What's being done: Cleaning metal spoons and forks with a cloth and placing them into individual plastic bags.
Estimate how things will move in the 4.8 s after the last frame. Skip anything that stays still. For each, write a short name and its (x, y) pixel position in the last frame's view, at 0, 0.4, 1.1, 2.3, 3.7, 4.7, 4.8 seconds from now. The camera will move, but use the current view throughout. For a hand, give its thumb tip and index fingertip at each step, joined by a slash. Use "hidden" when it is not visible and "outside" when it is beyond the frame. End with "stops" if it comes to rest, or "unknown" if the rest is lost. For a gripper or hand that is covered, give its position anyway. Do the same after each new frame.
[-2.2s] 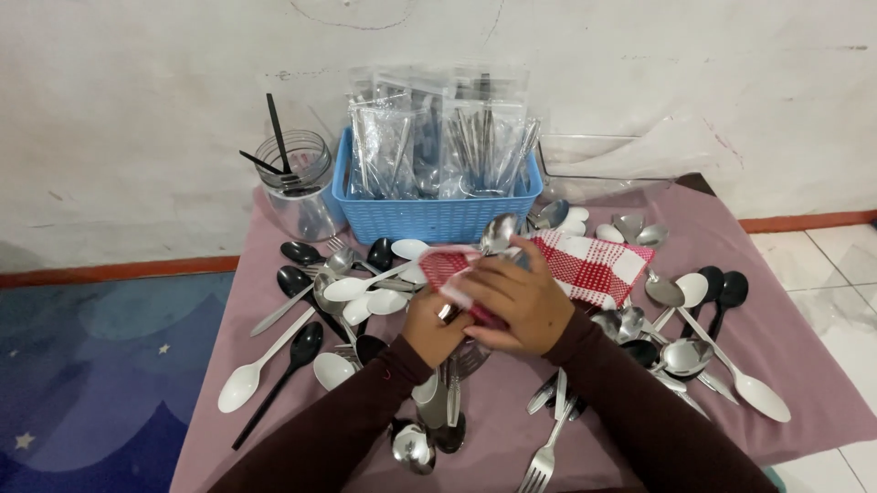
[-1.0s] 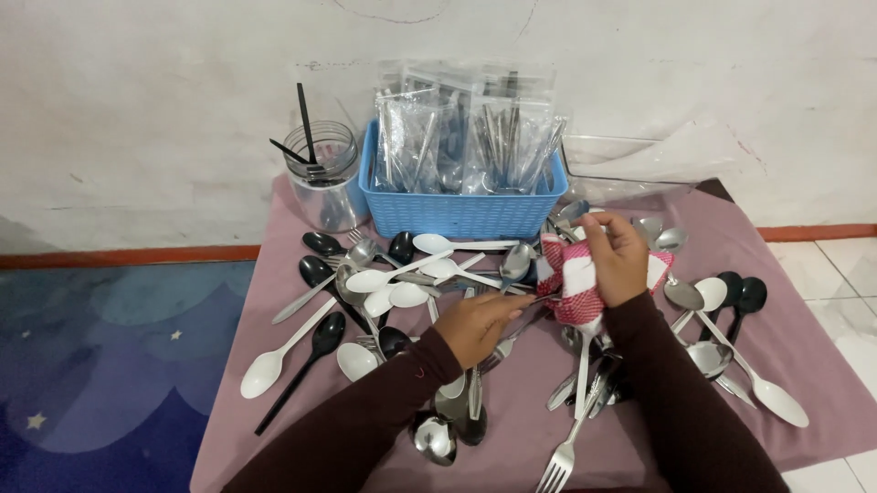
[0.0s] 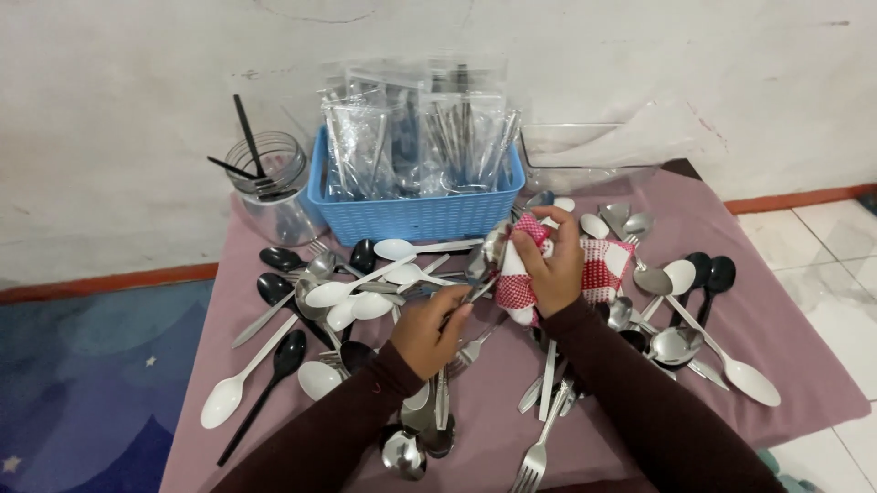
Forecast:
red and white checkered cloth: (555, 271) (542, 264) (529, 259) (526, 265) (501, 269) (486, 269) (491, 253)
bunch of metal spoons: (488, 263) (491, 259) (437, 236) (478, 275) (480, 293) (464, 259) (457, 254)
left hand: (468, 308)/(474, 288) (462, 304)/(470, 290) (409, 272)/(430, 273) (465, 323)/(474, 336) (474, 326)/(465, 347) (455, 297)/(472, 305) (448, 290)/(468, 300)
right hand: (513, 235)/(536, 212) (537, 217)/(553, 199) (610, 209)/(576, 202) (550, 206)/(561, 196) (510, 236)/(514, 212) (553, 229)/(497, 233) (582, 220)/(519, 223)

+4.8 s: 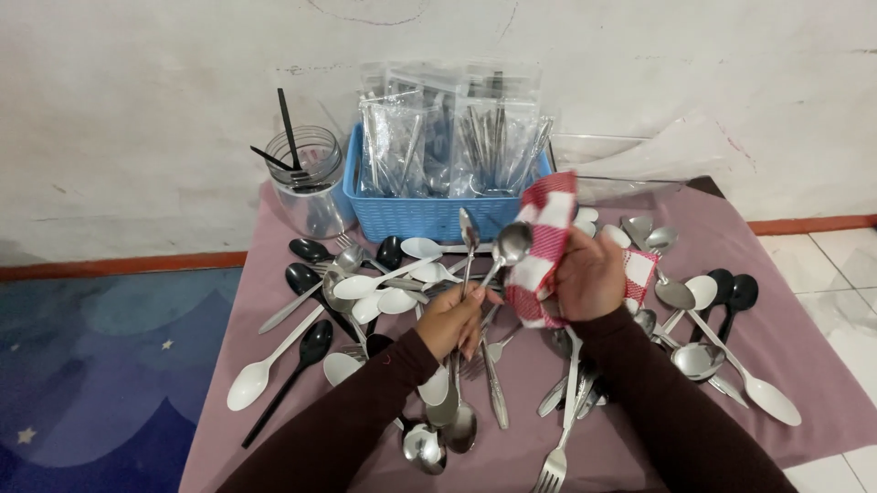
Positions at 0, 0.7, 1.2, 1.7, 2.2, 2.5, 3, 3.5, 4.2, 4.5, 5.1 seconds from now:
red and white checkered cloth: (545, 251) (586, 292) stops
bunch of metal spoons: (485, 255) (474, 253) (475, 252) (475, 251) (407, 235) (364, 239) (517, 278) (610, 242) (569, 243) (578, 230) (593, 233)
clear plastic zip bag: hidden hidden hidden (632, 172) (545, 211) (468, 272) (484, 272) (472, 260) (475, 232) (478, 200) (469, 201)
left hand: (475, 289)/(492, 300) (474, 290)/(489, 302) (475, 293)/(488, 301) (474, 292)/(486, 298) (430, 269)/(445, 260) (397, 266)/(398, 235) (471, 306)/(493, 256) (409, 260)/(390, 226) (400, 256)/(371, 229) (469, 284)/(433, 232) (490, 290)/(470, 244)
right hand: (616, 229)/(552, 228) (599, 219)/(637, 175) (612, 180)/(611, 153) (624, 180)/(613, 179) (561, 245)/(546, 237) (448, 335)/(430, 287) (470, 294)/(462, 291) (594, 222)/(578, 229) (531, 247)/(529, 249) (540, 242)/(547, 246) (543, 238)/(558, 247)

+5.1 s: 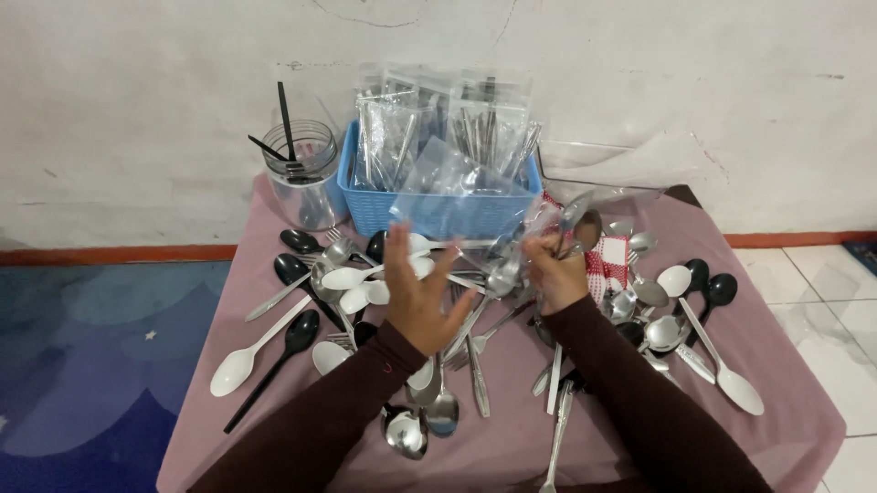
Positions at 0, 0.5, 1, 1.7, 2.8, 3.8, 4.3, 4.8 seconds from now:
bunch of metal spoons: (574, 236) (514, 268) (511, 257) (529, 262) (478, 275) (465, 287) (435, 272) (433, 268)
clear plastic zip bag: (459, 203) (440, 237) (439, 237) (446, 213) (356, 230) (378, 212) (346, 230) (404, 219)
left hand: (477, 286)/(460, 240) (483, 302)/(461, 243) (468, 293)/(447, 241) (475, 289)/(471, 244) (416, 257)/(413, 246) (441, 272)/(439, 259) (407, 251)/(405, 241) (456, 284)/(459, 263)
right hand: (528, 239)/(542, 249) (465, 295)/(482, 286) (475, 284)/(477, 275) (488, 275)/(497, 285) (469, 285)/(450, 297) (461, 302)/(465, 317) (472, 287)/(465, 300) (470, 302)/(467, 264)

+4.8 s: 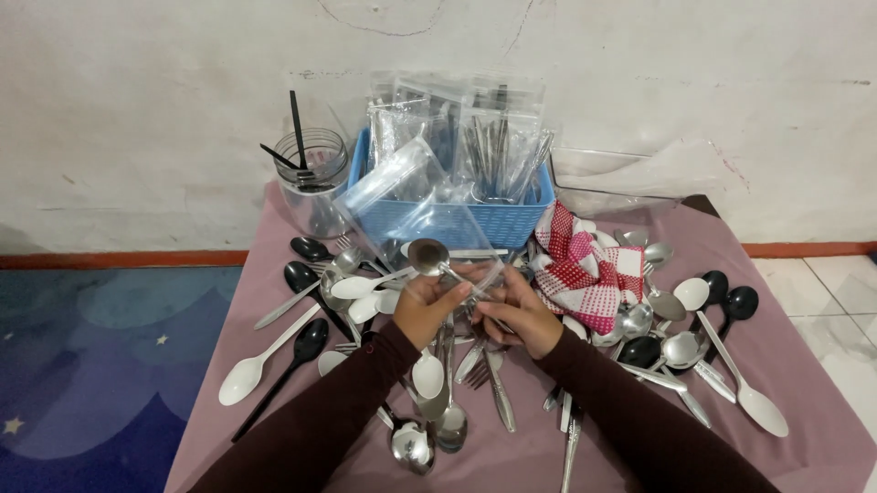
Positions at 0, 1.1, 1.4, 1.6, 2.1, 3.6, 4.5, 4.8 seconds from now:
bunch of metal spoons: (447, 270) (465, 277) (472, 282) (472, 310) (405, 266) (421, 300) (410, 294) (422, 293)
clear plastic zip bag: (418, 219) (443, 241) (457, 265) (470, 302) (415, 263) (421, 298) (418, 290) (432, 290)
left hand: (470, 287)/(473, 265) (491, 309)/(490, 292) (511, 336)/(517, 311) (518, 357)/(514, 334) (481, 287)/(480, 279) (507, 332)/(495, 287) (494, 321)/(495, 287) (510, 338)/(500, 292)
right hand: (485, 304)/(481, 266) (536, 265)/(516, 286) (562, 262)/(523, 265) (572, 261)/(531, 263) (542, 264)/(517, 257) (500, 288)/(499, 256) (499, 289)/(496, 265) (508, 281)/(497, 276)

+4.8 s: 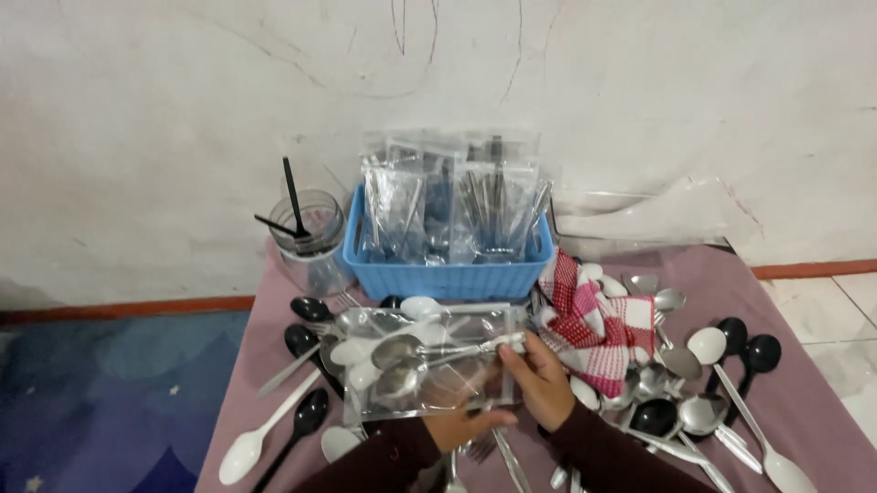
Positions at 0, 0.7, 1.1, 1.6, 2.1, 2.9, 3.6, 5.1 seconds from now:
red and white checkered cloth: (598, 320) (598, 320) (598, 320) (598, 320) (598, 320) (598, 320) (569, 297) (683, 239)
bunch of metal spoons: (422, 363) (484, 325) (494, 314) (489, 305) (541, 214) (500, 228) stops
clear plastic zip bag: (432, 362) (485, 325) (495, 309) (496, 297) (538, 211) (504, 219) stops
left hand: (510, 420)/(500, 363) (448, 332)/(438, 309) (465, 311)/(453, 299) (462, 326)/(454, 299) (456, 325)/(465, 297) (443, 320)/(474, 299) (494, 374)/(510, 351) (502, 374)/(525, 356)
right hand: (506, 353)/(495, 347) (553, 327)/(570, 305) (564, 315)/(585, 288) (556, 305)/(575, 268) (615, 196)/(640, 172) (520, 242)/(533, 205) (584, 307)/(579, 287) (678, 273)/(691, 248)

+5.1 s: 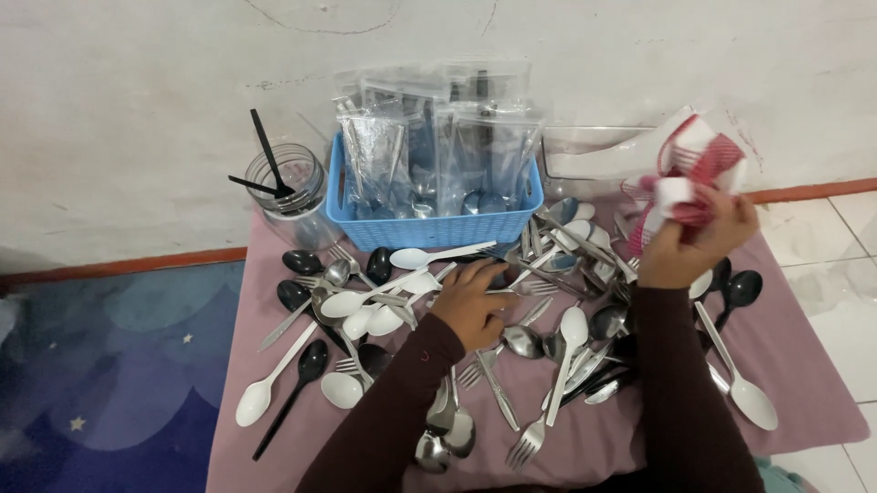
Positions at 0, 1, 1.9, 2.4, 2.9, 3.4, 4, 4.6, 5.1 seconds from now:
red and white checkered cloth: (688, 178) (594, 216) (587, 231) (597, 234) (601, 242) stops
metal spoon: hidden (544, 245) (497, 253) (393, 236) (423, 239) (439, 234) (459, 250) (496, 278) hidden
white plastic spoon: hidden hidden hidden hidden hidden hidden (494, 222) (460, 275) (462, 242)
left hand: (494, 320)/(517, 301) (494, 298)/(509, 272) (473, 268)/(477, 257) (414, 253)/(446, 261) (441, 260)/(467, 270) (463, 265)/(477, 289) (487, 278)/(474, 307) (505, 292)/(498, 251) (478, 262)/(472, 265)
right hand: (678, 215)/(694, 190) (614, 227)/(610, 225) (569, 227)/(572, 221) (560, 238)/(565, 211) (506, 287)/(495, 275) (489, 305)/(488, 283) (551, 235)/(548, 234) (521, 269)/(522, 262) (490, 286)/(487, 253)

